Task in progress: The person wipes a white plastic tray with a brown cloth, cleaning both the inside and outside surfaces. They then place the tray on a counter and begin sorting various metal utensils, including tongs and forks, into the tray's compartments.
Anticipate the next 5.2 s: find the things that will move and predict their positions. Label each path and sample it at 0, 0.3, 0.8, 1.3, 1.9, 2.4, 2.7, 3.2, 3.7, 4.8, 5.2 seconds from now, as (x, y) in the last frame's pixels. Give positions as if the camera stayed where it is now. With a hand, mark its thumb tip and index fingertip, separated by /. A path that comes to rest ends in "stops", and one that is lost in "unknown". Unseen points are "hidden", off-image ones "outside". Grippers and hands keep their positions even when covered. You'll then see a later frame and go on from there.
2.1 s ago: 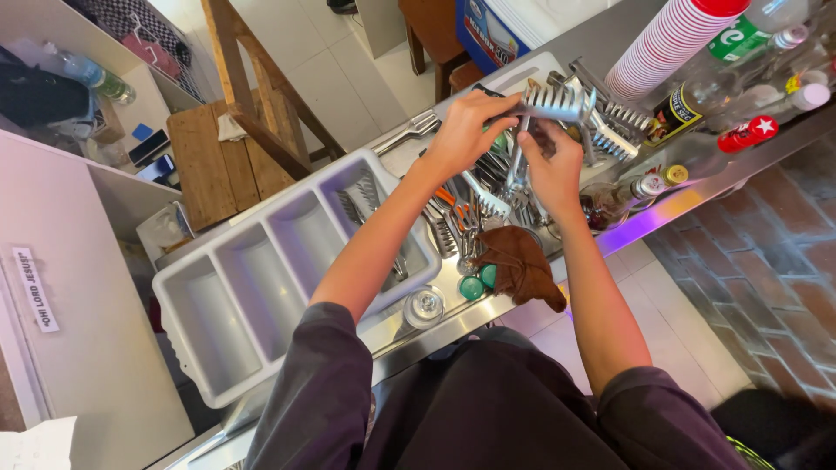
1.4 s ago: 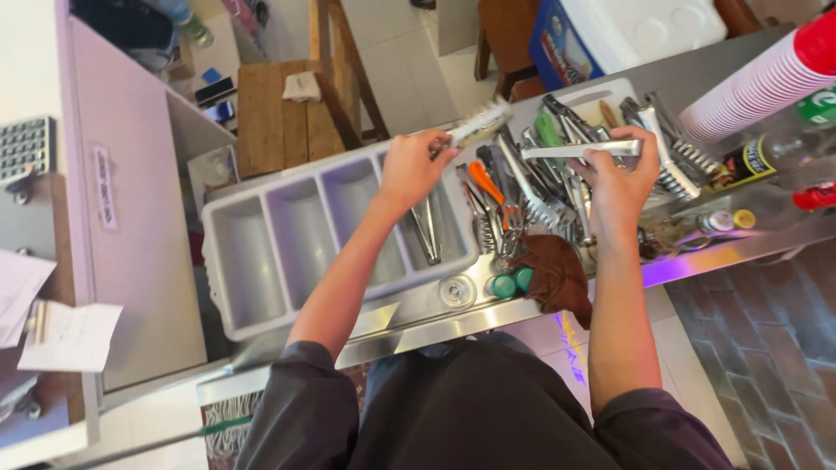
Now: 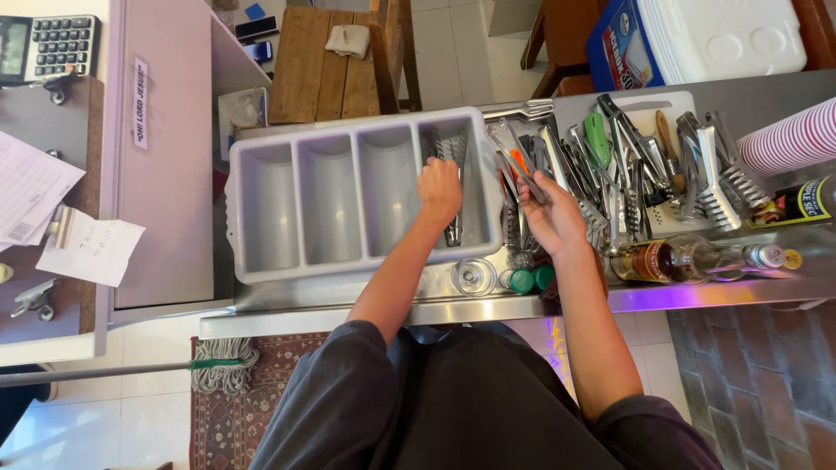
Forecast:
toothed steel pasta tongs: (451, 172) (450, 173) (449, 174) (447, 179) (451, 181) (458, 181) (462, 178) (463, 194) stops
plain steel tongs: (519, 163) (520, 161) (519, 160) (517, 160) (512, 160) (510, 162) (499, 172) (455, 178) (408, 172) (448, 169) (455, 163)
long steel pasta tongs: (560, 172) (560, 172) (560, 172) (560, 172) (560, 172) (560, 172) (560, 172) (560, 172) (560, 172) (560, 172) (572, 160)
left hand: (445, 180)/(445, 176) (446, 181)/(447, 176) (446, 182)/(445, 177) (446, 182)/(449, 181) (449, 184)/(450, 180) (460, 224)/(465, 222) (461, 226)/(464, 218) (439, 195)/(436, 189) (419, 169)/(407, 175) (449, 173)/(439, 171) (454, 165)/(455, 160)
right hand: (540, 173)/(533, 175) (541, 174)/(532, 175) (540, 174)/(531, 175) (539, 172)/(531, 173) (533, 173)/(525, 173) (527, 176)/(512, 175) (505, 184)/(493, 180) (462, 189)/(468, 182) (445, 190)/(448, 173) (577, 177)/(582, 178) (574, 182)/(584, 182)

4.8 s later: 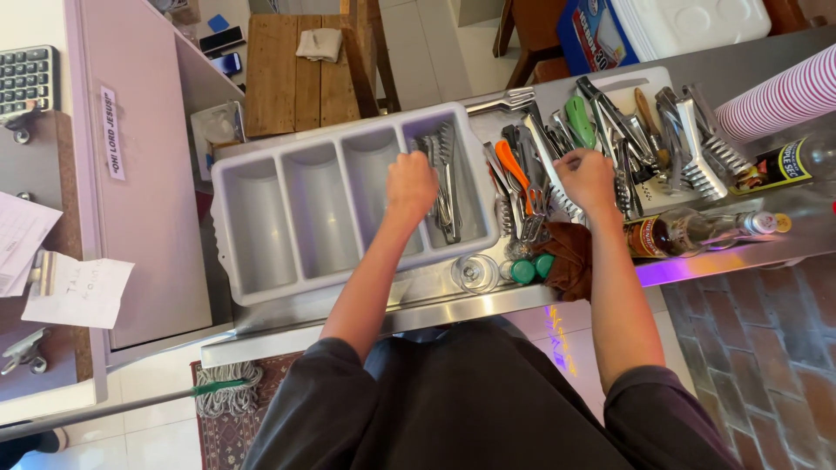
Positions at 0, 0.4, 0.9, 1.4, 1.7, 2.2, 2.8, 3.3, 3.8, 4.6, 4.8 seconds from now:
long steel pasta tongs: (547, 163) (552, 148) (560, 145) (565, 125) (524, 142) (446, 188) (442, 184) (442, 181) (445, 181) (433, 203) (433, 203)
left hand: (430, 170)/(420, 170) (434, 161)/(434, 156) (440, 163)/(438, 157) (501, 134)/(514, 88) (489, 137)/(507, 119) (455, 174)/(458, 175) (440, 195)/(427, 201) (424, 195)/(423, 193) (428, 194)/(426, 187) (435, 184)/(426, 175) (446, 179)/(439, 167)
right hand: (557, 162)/(563, 163) (555, 168)/(565, 167) (559, 181)/(575, 166) (577, 154)/(582, 135) (561, 129)/(565, 95) (464, 169)/(477, 158) (449, 185)/(457, 173) (446, 197)/(456, 174) (448, 199)/(460, 185) (621, 113)/(648, 112) (640, 127)/(670, 111)

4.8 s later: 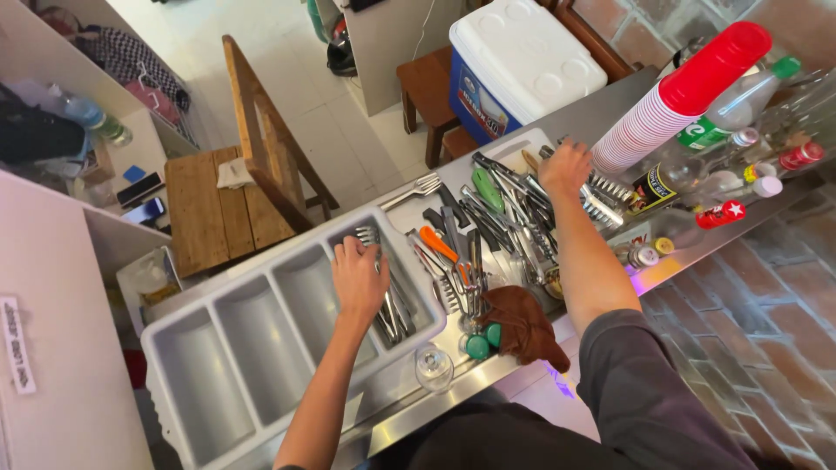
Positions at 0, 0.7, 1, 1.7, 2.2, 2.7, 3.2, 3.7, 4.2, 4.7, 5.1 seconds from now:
shiny steel pasta tongs: (594, 198) (614, 190) (616, 171) (581, 181) (563, 164) (473, 208) (316, 273) (221, 314) (249, 299) (320, 302) (351, 270)
serrated steel pasta tongs: (606, 184) (621, 177) (624, 170) (585, 177) (566, 165) (476, 207) (317, 273) (213, 315) (239, 287) (269, 267) (308, 251)
serrated steel pasta tongs: hidden hidden hidden (569, 192) (553, 166) (478, 187) (350, 233) (248, 274) (264, 243) (264, 225) (303, 221)
left hand: (384, 259)/(374, 248) (522, 195)/(527, 176) (541, 186)/(548, 167) (542, 189)/(544, 162) (529, 169)/(547, 108) (461, 204)/(464, 149) (326, 263)/(308, 247) (227, 332)/(233, 330) (251, 300)/(255, 304) (263, 274)/(270, 283) (294, 268)/(303, 274)
right hand: (547, 161)/(567, 142) (571, 180)/(587, 149) (560, 196)/(586, 151) (578, 183)/(582, 171) (546, 169)/(552, 148) (468, 207)/(463, 174) (348, 274)/(334, 256) (259, 324)/(270, 307) (277, 291)/(286, 278) (350, 289)/(365, 270) (370, 267)/(370, 256)

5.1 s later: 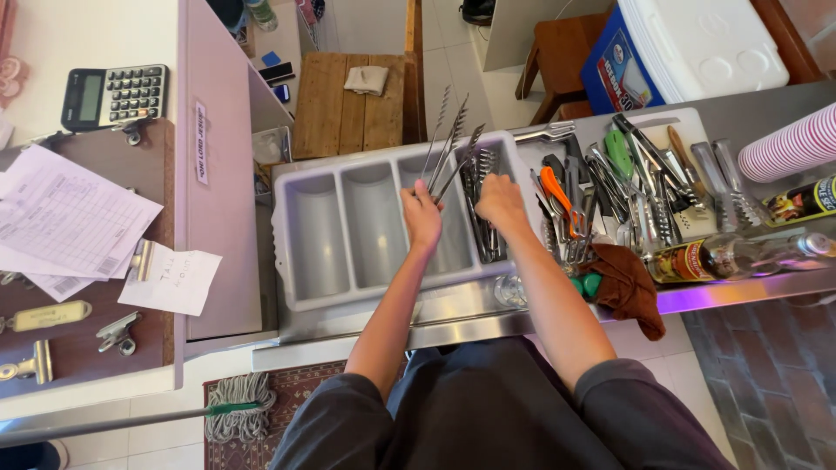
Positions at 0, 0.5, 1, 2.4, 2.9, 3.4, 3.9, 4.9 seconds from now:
shiny steel pasta tongs: (486, 193) (482, 195) (482, 217) (482, 217) hidden hidden hidden hidden
serrated steel pasta tongs: (457, 162) (467, 163) (470, 154) (477, 211) hidden hidden hidden hidden
serrated steel pasta tongs: (443, 141) (451, 140) (455, 135) (457, 134) (481, 194) (477, 194) (479, 203) (463, 215)
left hand: (421, 181)/(422, 192) (428, 181)/(434, 193) (434, 182)/(437, 193) (433, 182)/(441, 190) (465, 196)/(461, 196) (463, 203)/(461, 191) (466, 203)/(466, 181) (486, 226)/(476, 199)
right hand: (487, 206)/(489, 196) (480, 208)/(481, 197) (452, 174)/(464, 172) (469, 147)/(471, 156) (480, 204)/(489, 206) (464, 205)/(484, 202) (469, 203)/(489, 198) (560, 170)/(568, 174)

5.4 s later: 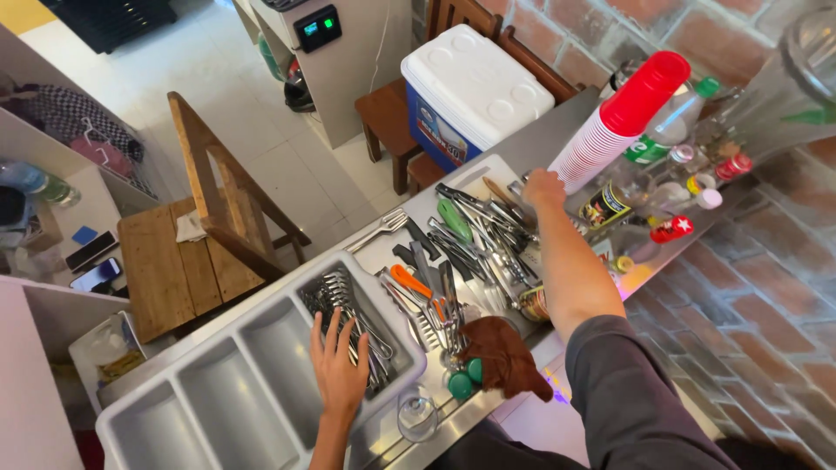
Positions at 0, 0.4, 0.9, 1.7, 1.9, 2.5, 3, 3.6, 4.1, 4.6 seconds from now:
small toothed steel tongs: (529, 202) (541, 198) (542, 193) (535, 184) (520, 195) (292, 419) (237, 395) (288, 361) (259, 375) (260, 387)
large toothed steel tongs: (549, 196) (559, 210) (554, 200) (547, 183) (535, 186) (342, 317) (288, 335) (338, 277) (348, 328) (341, 340)
left hand: (364, 335)/(353, 319) (364, 331)/(354, 319) (362, 326)/(351, 314) (383, 319)/(373, 304) (399, 309)/(390, 292) (306, 268)/(371, 268) (302, 278)/(317, 258) (354, 307)/(312, 270) (315, 336)/(275, 317) (317, 346)/(279, 326)
right hand: (529, 185)/(540, 176) (530, 192)/(547, 176) (538, 182)/(540, 182) (520, 167)/(517, 157) (506, 169)/(500, 157) (370, 294)/(338, 274) (363, 335)/(320, 332) (377, 280)/(368, 244) (374, 309)/(374, 284) (363, 331)/(372, 303)

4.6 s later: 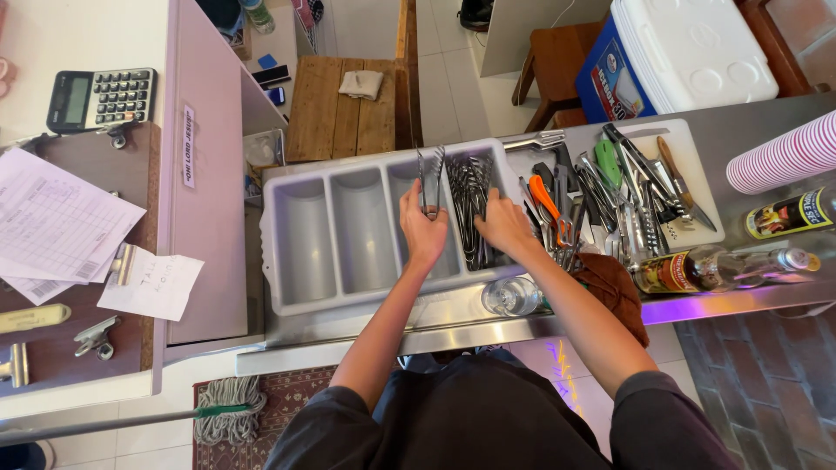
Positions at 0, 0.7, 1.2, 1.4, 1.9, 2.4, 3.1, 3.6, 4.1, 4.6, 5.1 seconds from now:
small toothed steel tongs: (430, 183) (431, 173) (438, 157) (452, 149) (460, 152) (456, 155) (472, 140) (468, 150) (479, 149) (485, 150) (485, 136)
large toothed steel tongs: (482, 196) (489, 191) (482, 153) (475, 153) (476, 154) (514, 136) (512, 137) (521, 143) (516, 149) (509, 159) (514, 152)
left hand: (439, 210)/(417, 179) (447, 203)/(418, 177) (449, 176)/(442, 160) (456, 175)/(456, 157) (462, 177)/(464, 156) (458, 178)/(453, 161) (466, 168)/(467, 166) (477, 177)/(468, 172) (483, 185)/(479, 182) (488, 188)/(480, 182) (484, 173)/(482, 160)
right hand: (478, 218)/(495, 199) (492, 211)/(508, 195) (480, 187)/(492, 179) (471, 187)/(485, 177) (471, 185)/(489, 175) (498, 156)/(505, 151) (487, 175)/(499, 168) (505, 178)/(512, 165) (501, 183)/(510, 174) (494, 189)/(509, 175) (496, 188)/(510, 164)

